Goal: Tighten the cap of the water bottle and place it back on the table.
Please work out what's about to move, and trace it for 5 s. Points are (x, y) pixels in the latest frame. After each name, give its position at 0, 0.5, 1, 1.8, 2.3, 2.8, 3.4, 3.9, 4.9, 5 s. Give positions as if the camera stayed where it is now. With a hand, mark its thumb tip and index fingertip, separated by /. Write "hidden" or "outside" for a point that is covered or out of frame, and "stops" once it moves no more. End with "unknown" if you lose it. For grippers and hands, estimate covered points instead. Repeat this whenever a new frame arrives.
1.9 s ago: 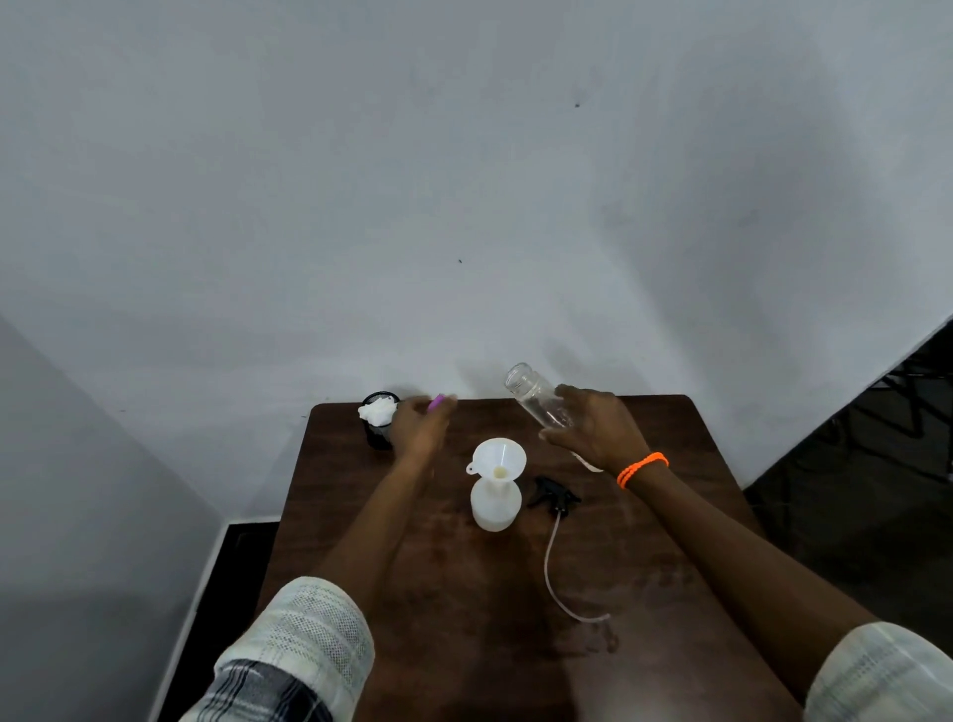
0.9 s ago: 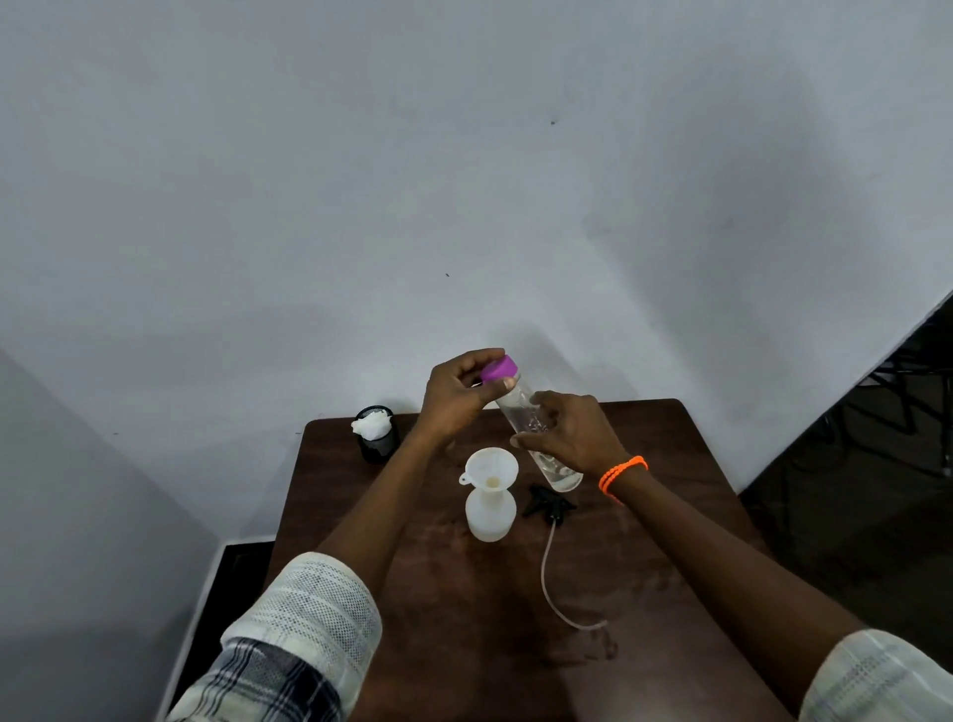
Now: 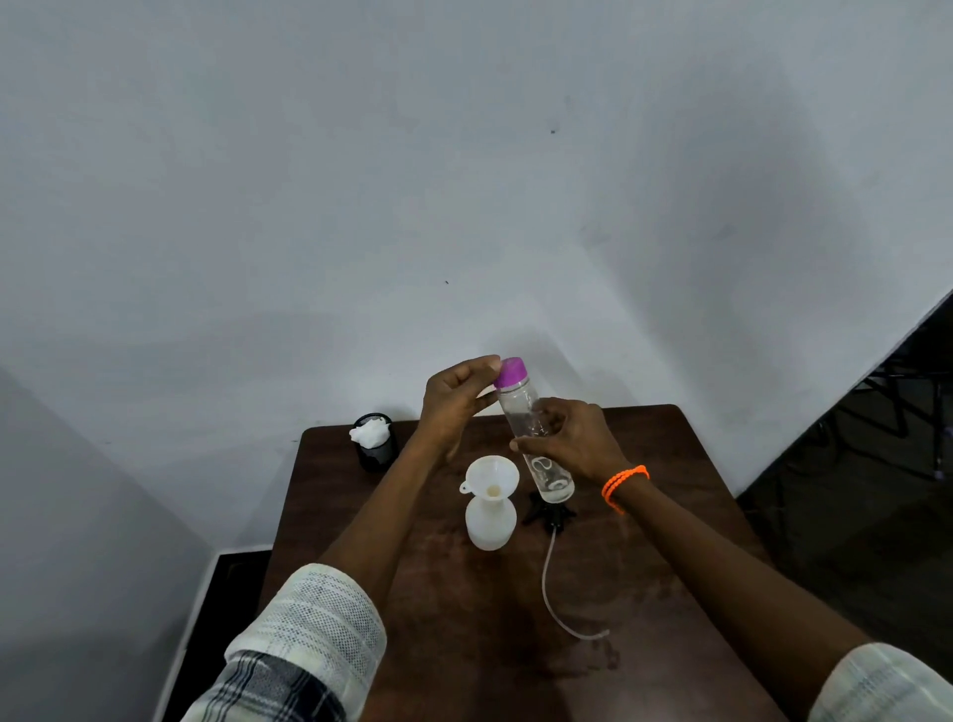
clear water bottle: (535, 436) (536, 433) (539, 428) (550, 425) (549, 425) (547, 428) (522, 412) (465, 391) (430, 422) (429, 424)
purple bottle cap: (509, 372) (512, 369) (521, 364) (536, 358) (533, 361) (522, 363) (491, 346) (464, 342) (427, 386) (426, 386)
left hand: (498, 370)/(500, 364) (501, 363)/(504, 361) (514, 355)/(521, 358) (510, 358)/(523, 366) (515, 358)/(524, 370) (534, 363)/(524, 360) (494, 346)/(502, 341) (471, 353)/(466, 337) (430, 395)/(421, 378) (431, 399)/(422, 376)
right hand: (510, 444)/(531, 412) (511, 441)/(531, 405) (518, 436)/(537, 400) (530, 433)/(550, 398) (528, 435)/(547, 400) (523, 436)/(542, 398) (503, 420)/(516, 396) (461, 385)/(470, 352) (432, 407)/(434, 389) (431, 409)/(435, 390)

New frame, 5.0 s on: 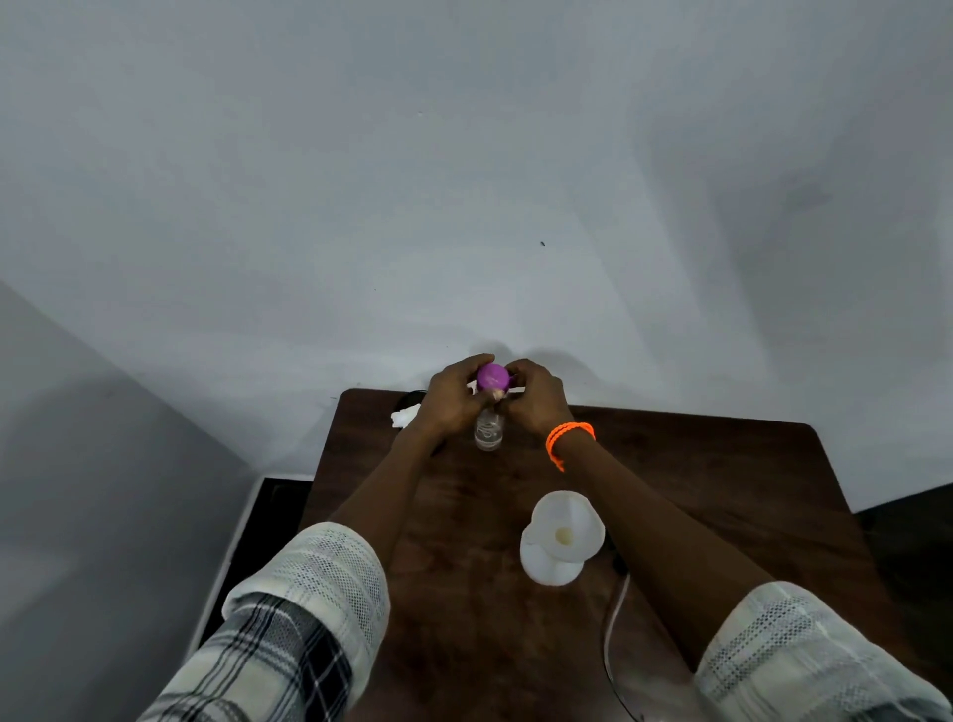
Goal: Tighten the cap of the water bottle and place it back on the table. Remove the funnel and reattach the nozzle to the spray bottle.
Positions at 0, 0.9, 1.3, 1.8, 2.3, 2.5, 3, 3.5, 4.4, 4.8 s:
white plastic funnel: (566, 527) (566, 527) (575, 524) (564, 530) (565, 529) (569, 521) (579, 473) (556, 449) stops
left hand: (498, 395)/(488, 359) (541, 487)/(529, 487) (542, 529)/(534, 520) (527, 535)/(525, 532) (530, 545)/(531, 545) (535, 528)/(534, 530) (541, 466)/(544, 466) (535, 474)/(536, 471) (536, 469)/(539, 463) (540, 516)/(550, 495)
right hand: (495, 407)/(503, 381) (596, 499)/(596, 498) (609, 532)/(610, 528) (602, 540)/(600, 532) (599, 536)/(598, 529) (603, 532)/(602, 520) (610, 507)/(599, 472) (561, 463)/(572, 449) (574, 459)/(577, 434) (653, 508)/(660, 512)

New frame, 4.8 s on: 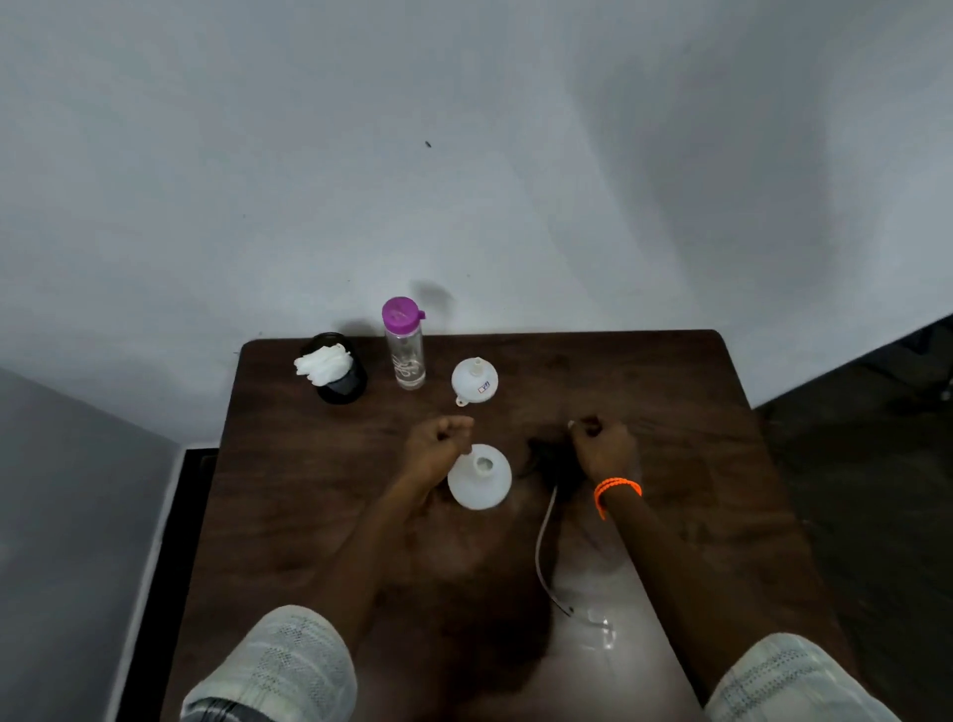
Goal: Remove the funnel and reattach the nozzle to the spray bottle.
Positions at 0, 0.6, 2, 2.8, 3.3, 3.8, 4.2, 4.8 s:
white spray bottle: (479, 476) (486, 476) (501, 522) (510, 528) (482, 503) (480, 484) (483, 482) (484, 478)
black spray nozzle with tube: (554, 462) (544, 464) (624, 328) (639, 340) (615, 324) (524, 376) (497, 414) (487, 430)
left hand: (464, 447)/(473, 425) (496, 507)/(465, 446) (522, 596)/(497, 510) (525, 610)/(512, 517) (501, 577)/(483, 491) (499, 556)/(473, 459) (508, 555)/(475, 441) (512, 544)/(468, 441)
right hand: (574, 425)/(581, 428) (538, 479)/(557, 467) (621, 348)/(611, 340) (637, 357)/(635, 357) (614, 369)/(628, 344) (508, 431)/(533, 409) (470, 464)/(499, 447) (462, 498)/(476, 456)

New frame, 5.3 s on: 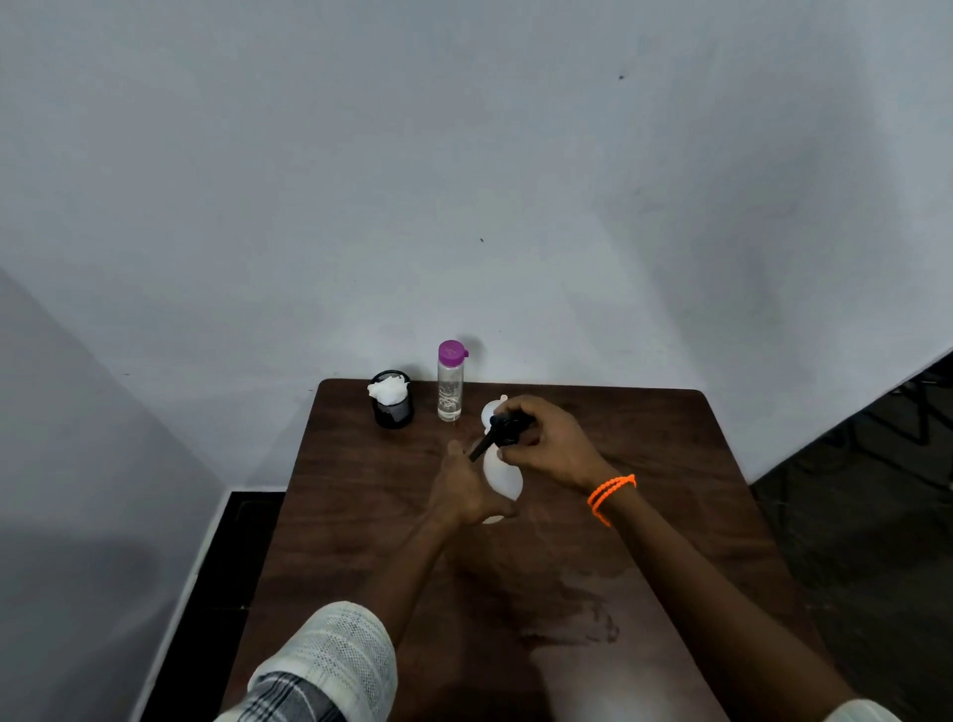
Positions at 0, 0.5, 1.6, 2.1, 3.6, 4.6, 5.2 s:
white spray bottle: (502, 478) (501, 479) (518, 479) (531, 482) (525, 468) (529, 463) (539, 464)
black spray nozzle with tube: (506, 427) (498, 429) (522, 428) (533, 424) (522, 411) (526, 406) (540, 408)
left hand: (521, 513)/(479, 455) (521, 518)/(495, 454) (534, 512)/(506, 448) (549, 514)/(525, 440) (545, 496)/(521, 428) (551, 492)/(512, 425) (556, 492)/(511, 432)
right hand: (506, 456)/(498, 419) (491, 446)/(510, 435) (523, 462)/(514, 416) (527, 454)/(541, 403) (523, 435)/(526, 409) (523, 433)/(535, 393) (529, 438)/(536, 397)

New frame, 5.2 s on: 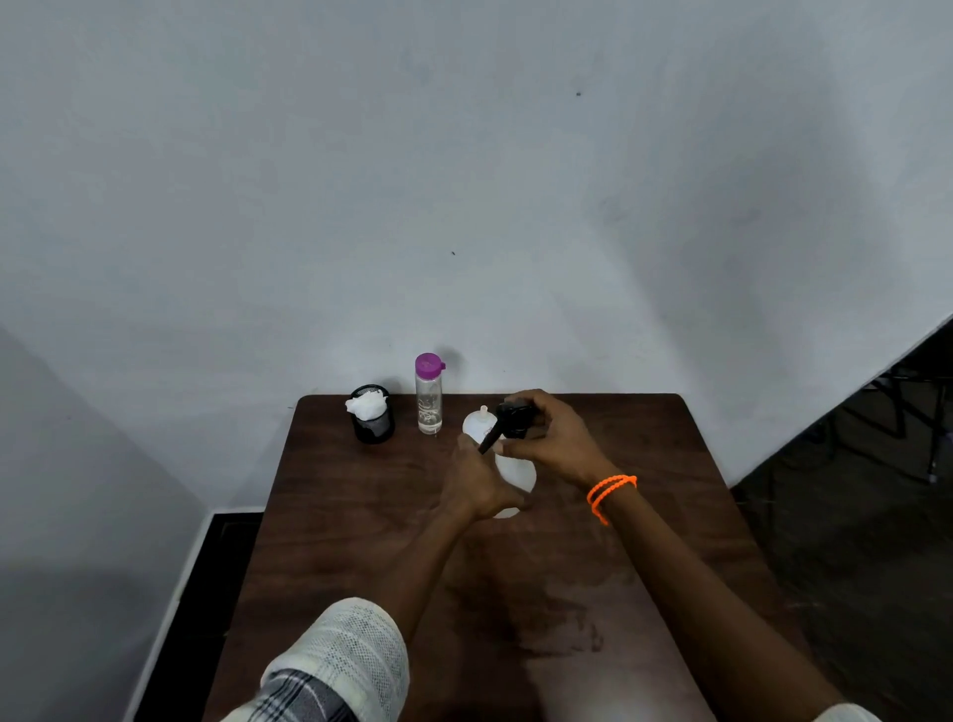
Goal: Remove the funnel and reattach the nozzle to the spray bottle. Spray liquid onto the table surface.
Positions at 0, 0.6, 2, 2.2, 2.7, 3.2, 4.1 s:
black spray nozzle with tube: (512, 418) (515, 423) (525, 422) (523, 425) (521, 419) (529, 413) (533, 419)
left hand: (532, 502)/(488, 443) (534, 509)/(491, 450) (542, 510)/(503, 445) (544, 513)/(515, 444) (548, 504)/(520, 435) (550, 505)/(518, 451) (547, 514)/(522, 450)
right hand: (502, 449)/(509, 408) (509, 449)/(514, 408) (521, 451)/(526, 406) (516, 449)/(533, 417) (519, 448)/(527, 430) (513, 448)/(526, 428) (511, 443)/(534, 447)

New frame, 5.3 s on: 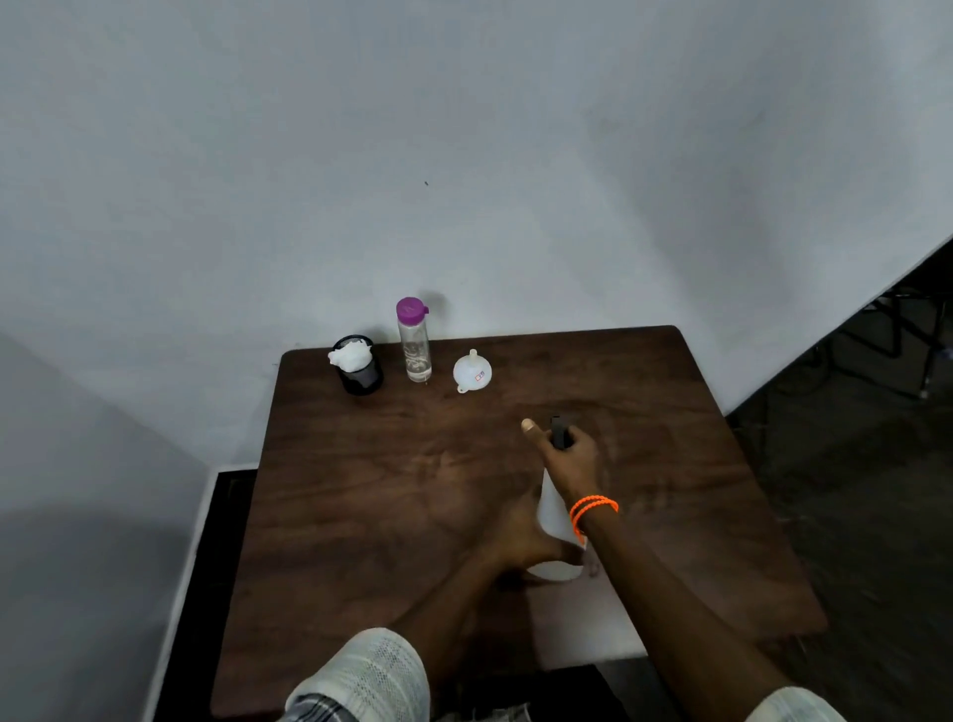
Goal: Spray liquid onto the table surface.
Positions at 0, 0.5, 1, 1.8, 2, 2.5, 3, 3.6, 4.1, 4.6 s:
white spray bottle: (555, 529) (563, 569) (566, 575) (566, 569) (564, 570) (564, 564) (561, 568) (535, 564) (524, 565) (514, 563)
black spray nozzle with tube: (560, 433) (565, 473) (568, 480) (569, 477) (571, 477) (568, 474) (554, 478) (494, 487) (476, 493) (467, 490)
left hand: (583, 552)/(551, 487) (593, 582)/(558, 521) (599, 601)/(568, 526) (590, 601)/(565, 533) (595, 601)/(568, 519) (594, 600)/(568, 522) (589, 602)/(556, 538) (557, 584)/(523, 543) (552, 588)/(513, 546) (544, 583)/(505, 537)
right hand: (527, 423)/(542, 447) (532, 470)/(550, 493) (535, 475)/(552, 501) (536, 472)/(553, 494) (538, 470)/(555, 500) (535, 468)/(552, 490) (520, 478)/(536, 496) (464, 505)/(490, 511) (444, 513)/(470, 513) (434, 511)/(454, 507)

